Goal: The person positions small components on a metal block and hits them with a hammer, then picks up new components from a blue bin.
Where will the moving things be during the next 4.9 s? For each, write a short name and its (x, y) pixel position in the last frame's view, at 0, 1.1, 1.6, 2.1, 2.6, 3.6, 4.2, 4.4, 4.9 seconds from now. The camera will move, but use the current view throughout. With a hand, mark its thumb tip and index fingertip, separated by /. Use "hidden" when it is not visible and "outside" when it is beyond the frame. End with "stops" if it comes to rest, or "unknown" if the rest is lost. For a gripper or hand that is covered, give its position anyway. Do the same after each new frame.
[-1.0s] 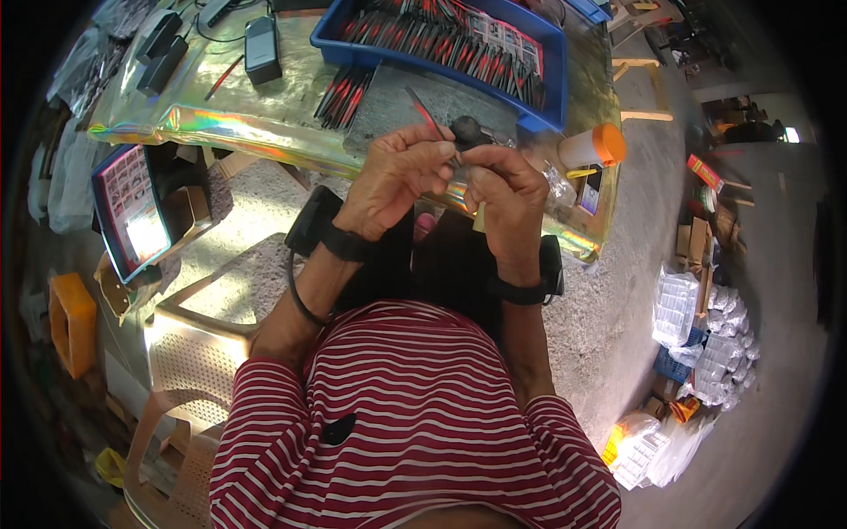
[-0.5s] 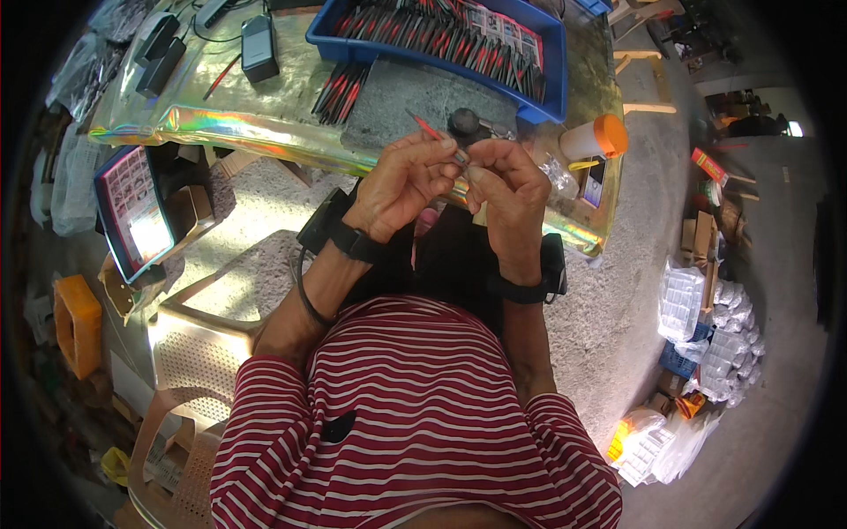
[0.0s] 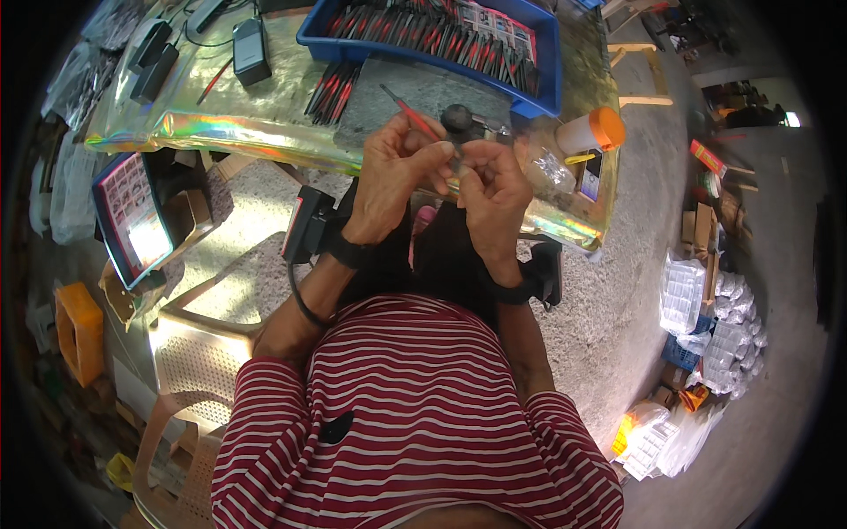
wooden-handled hammer: (478, 161) (478, 161) (486, 162) (530, 133) (541, 114) (550, 127) (487, 163) stops
red and black tweezers: (418, 122) (453, 92) (455, 94) (467, 102) (476, 103) (473, 109) (453, 30) hidden hidden
left hand: (449, 145)/(446, 135) (456, 106)/(458, 105) (461, 110)/(457, 107) (467, 120)/(462, 111) (465, 120)/(467, 114) (458, 121)/(470, 106) (457, 42)/(452, 32) (433, 33)/(426, 24) (431, 39)/(426, 25)
right hand: (464, 169)/(465, 152) (502, 181)/(495, 190) (482, 179)/(466, 182) (535, 161)/(521, 177) (553, 155)/(563, 153) (551, 158)/(556, 158) (492, 172)/(469, 191) (502, 177)/(486, 194) (533, 172)/(530, 170)

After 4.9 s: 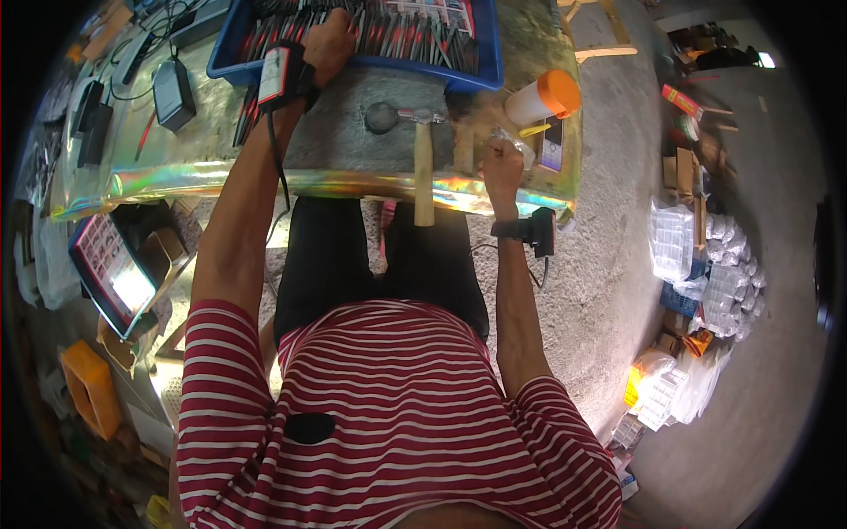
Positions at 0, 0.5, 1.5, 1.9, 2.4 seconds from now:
left hand: (350, 31)/(343, 17) (214, 127)/(209, 113) (252, 118)/(244, 113) (246, 125)/(242, 117) (255, 141)/(264, 138)
right hand: (489, 147)/(486, 146) (490, 136)/(490, 140) (486, 139)/(494, 142) (490, 135)/(490, 136) (431, 134)/(430, 127)

